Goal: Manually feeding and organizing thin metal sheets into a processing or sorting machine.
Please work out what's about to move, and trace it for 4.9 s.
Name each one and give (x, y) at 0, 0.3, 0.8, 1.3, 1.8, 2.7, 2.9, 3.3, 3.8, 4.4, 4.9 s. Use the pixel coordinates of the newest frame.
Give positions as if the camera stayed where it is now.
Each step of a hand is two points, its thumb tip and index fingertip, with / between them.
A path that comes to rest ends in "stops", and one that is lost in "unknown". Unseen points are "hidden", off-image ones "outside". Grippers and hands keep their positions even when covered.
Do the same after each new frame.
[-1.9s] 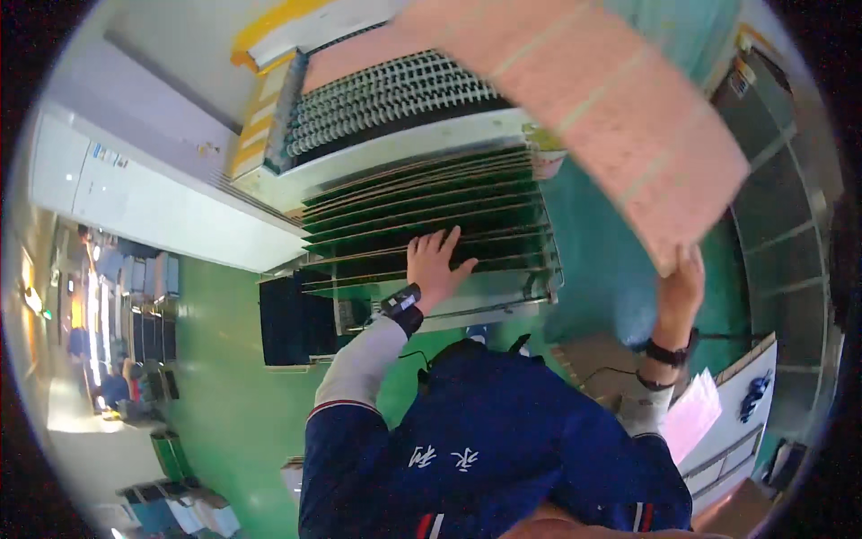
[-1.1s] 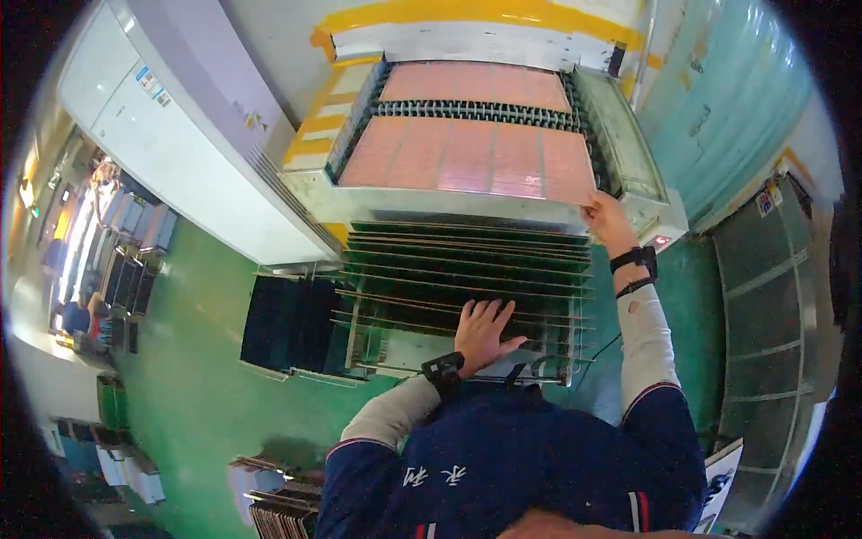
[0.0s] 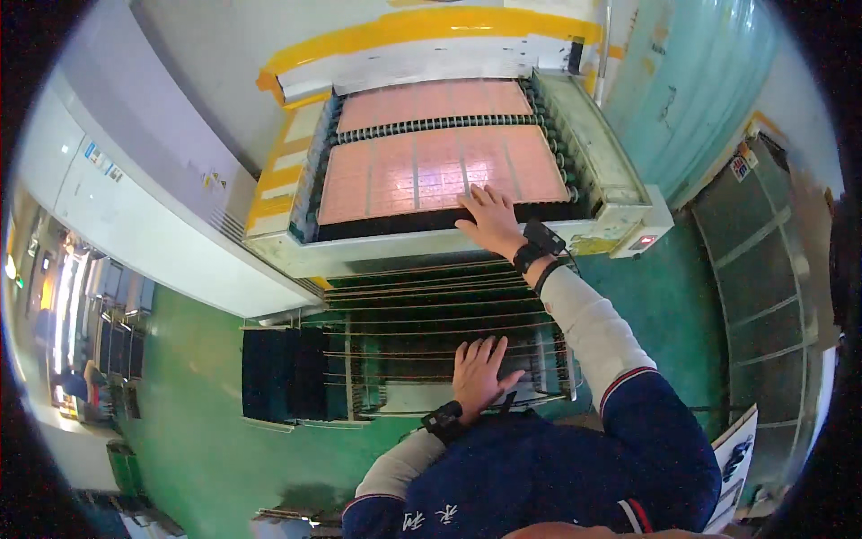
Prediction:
thin copper sheet with pale stripes: (442, 171) (445, 171) (489, 165) stops
thin copper sheet with pale stripes: hidden hidden hidden (600, 434) (593, 441) (592, 443) (589, 436) (597, 444) (620, 454) (688, 406) (782, 367)
left hand: (520, 371)/(504, 338) (522, 372)/(505, 339) (514, 374)/(498, 338) (496, 368)/(491, 335) (488, 361)/(487, 332) (494, 361)/(493, 334) (488, 358)/(485, 330) (490, 361)/(489, 333) (491, 360)/(491, 332) (494, 362)/(488, 332) (508, 370)/(496, 338)
right hand: (461, 225)/(461, 197) (460, 226)/(462, 199) (540, 257)/(535, 247) (633, 435)/(629, 432) (582, 473)/(581, 470) (574, 475)/(572, 476) (576, 462)/(574, 464) (576, 461)/(577, 462) (585, 452)/(585, 451) (689, 434)/(689, 430) (755, 458)/(768, 454)

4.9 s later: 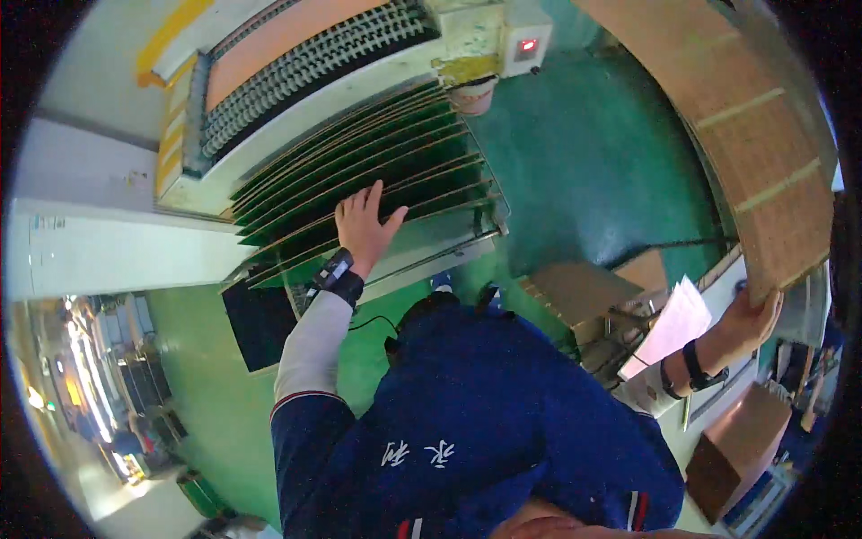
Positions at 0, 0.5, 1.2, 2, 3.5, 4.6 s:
thin copper sheet with pale stripes: (748, 135) (344, 19) (298, 84) (305, 80) (325, 45) (325, 45)
left hand: (403, 210)/(378, 181) (409, 207)/(382, 177) (412, 205)/(383, 177) (409, 204)/(381, 178) (407, 214)/(384, 186) (380, 205)/(369, 179)
right hand: (760, 286)/(776, 282) (567, 59)/(555, 51) (436, 45)/(433, 49) (438, 52)/(437, 56) (529, 99)/(521, 99) (576, 327)/(572, 323)

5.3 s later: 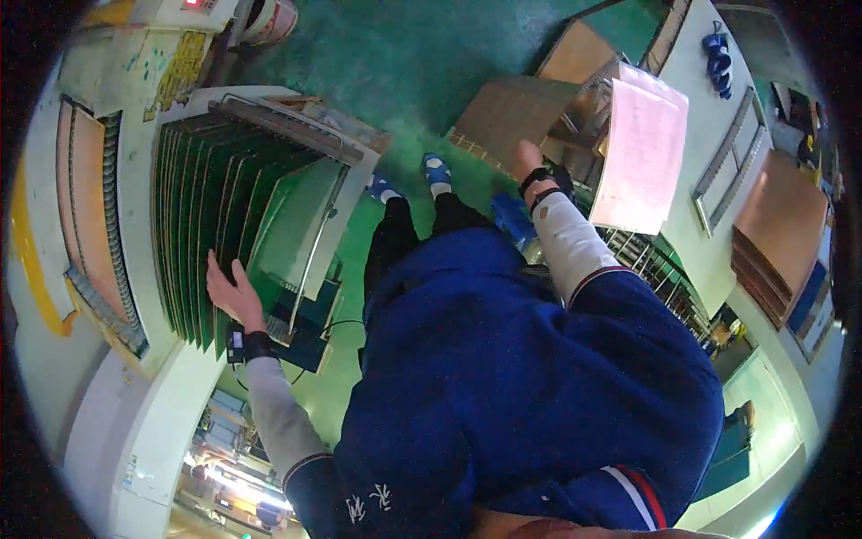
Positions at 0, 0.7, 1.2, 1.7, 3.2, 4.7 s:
thin copper sheet with pale stripes: (512, 116) (520, 117) (518, 109) (513, 83) (78, 305) (110, 262)
right hand: (510, 160)/(513, 155) (525, 152)/(528, 148) (494, 133)/(499, 134) (531, 91)/(531, 92) (273, 122)/(264, 74) (146, 102)/(150, 100)

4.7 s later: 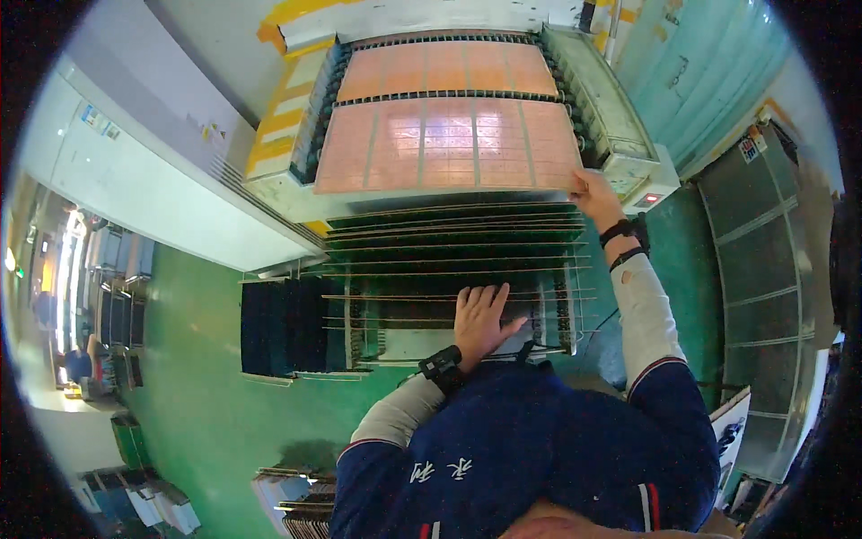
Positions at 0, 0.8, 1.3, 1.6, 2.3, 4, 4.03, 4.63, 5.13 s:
thin copper sheet with pale stripes: (448, 144) (455, 136) (452, 130) (452, 71) stops
left hand: (525, 318)/(508, 283) (524, 320)/(506, 284) (522, 318)/(507, 284) (519, 322)/(505, 286) (491, 309)/(487, 281) (485, 301)/(485, 274) (481, 300)/(481, 274) (475, 307)/(477, 278) (479, 311)/(469, 281)
right hand: (578, 173)/(578, 176) (573, 176)/(568, 179) (570, 174)/(565, 175) (601, 214)/(593, 217) (583, 439)/(582, 435) (586, 421)/(587, 422) (585, 420)/(587, 420) (604, 424)/(609, 427) (604, 435)/(609, 439)

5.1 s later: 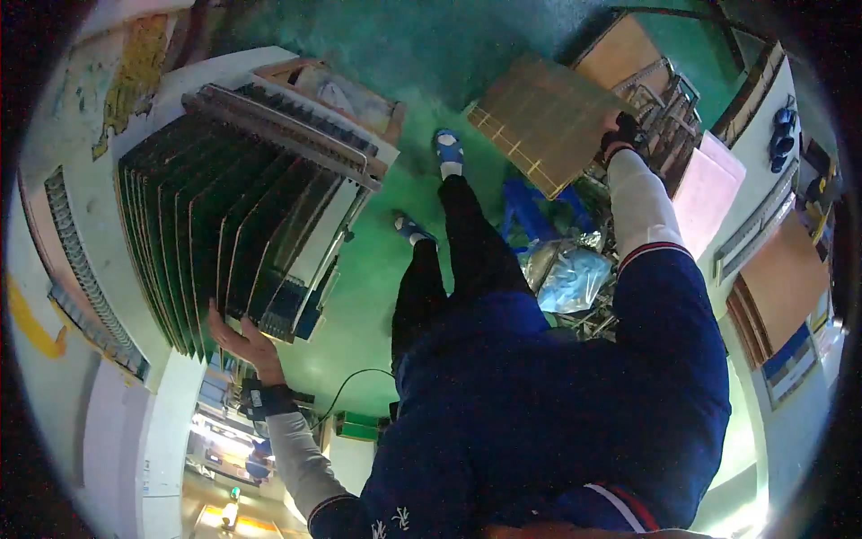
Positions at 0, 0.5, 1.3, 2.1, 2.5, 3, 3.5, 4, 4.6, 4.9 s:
thin copper sheet with pale stripes: (550, 119) (549, 120) (558, 112) (545, 31) hidden (98, 300) (106, 235) (100, 223) (89, 263) (84, 278)
left hand: (241, 318)/(213, 304) (242, 319)/(212, 306) (241, 308)/(214, 295) (247, 299)/(213, 297) (253, 296)/(215, 296) (247, 303)/(211, 297) stops
right hand: (596, 134)/(607, 134) (598, 118)/(609, 117) (543, 144)/(542, 134) (597, 85)/(591, 74) (820, 283)/(832, 219) (68, 261)/(76, 224) (72, 139)/(81, 135) (68, 124)/(75, 120) (102, 229)/(80, 225) (105, 250)/(81, 249)

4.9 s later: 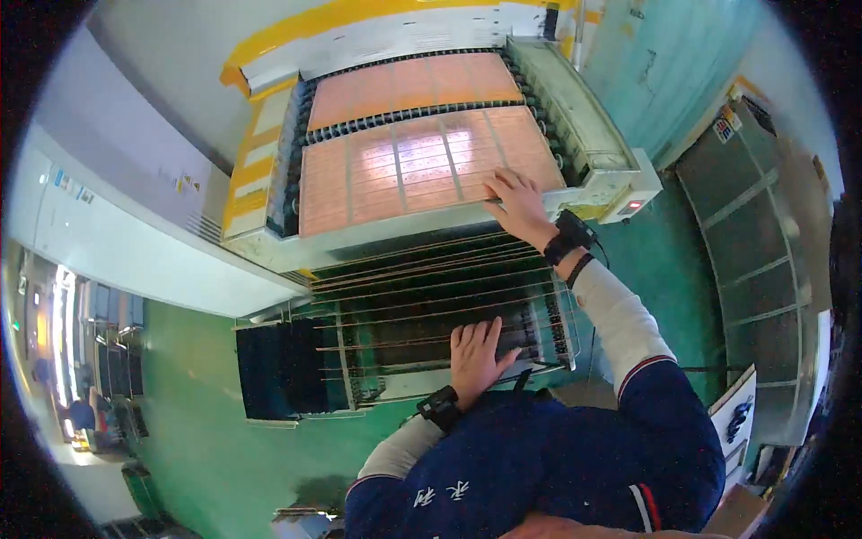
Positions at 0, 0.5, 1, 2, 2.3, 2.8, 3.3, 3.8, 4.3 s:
thin copper sheet with pale stripes: (424, 164) (537, 173) stops
thin copper sheet with pale stripes: (616, 407) (616, 407) (616, 407) (610, 413) (608, 413) (606, 415) (601, 417) stops
left hand: (518, 351)/(499, 319) (513, 356)/(495, 324) (493, 350)/(484, 320) (478, 342)/(470, 317) (481, 342)/(473, 317) (484, 344)/(477, 317) (479, 346)/(470, 319) (483, 354)/(463, 324) (473, 354)/(453, 325)
right hand: (490, 207)/(489, 180) (529, 214)/(530, 198) (622, 399)/(619, 400) (596, 442)/(594, 439) (593, 443)/(591, 442) (585, 444)/(586, 444) (611, 421)/(614, 422) (630, 434)/(631, 437) (634, 425)/(634, 429)

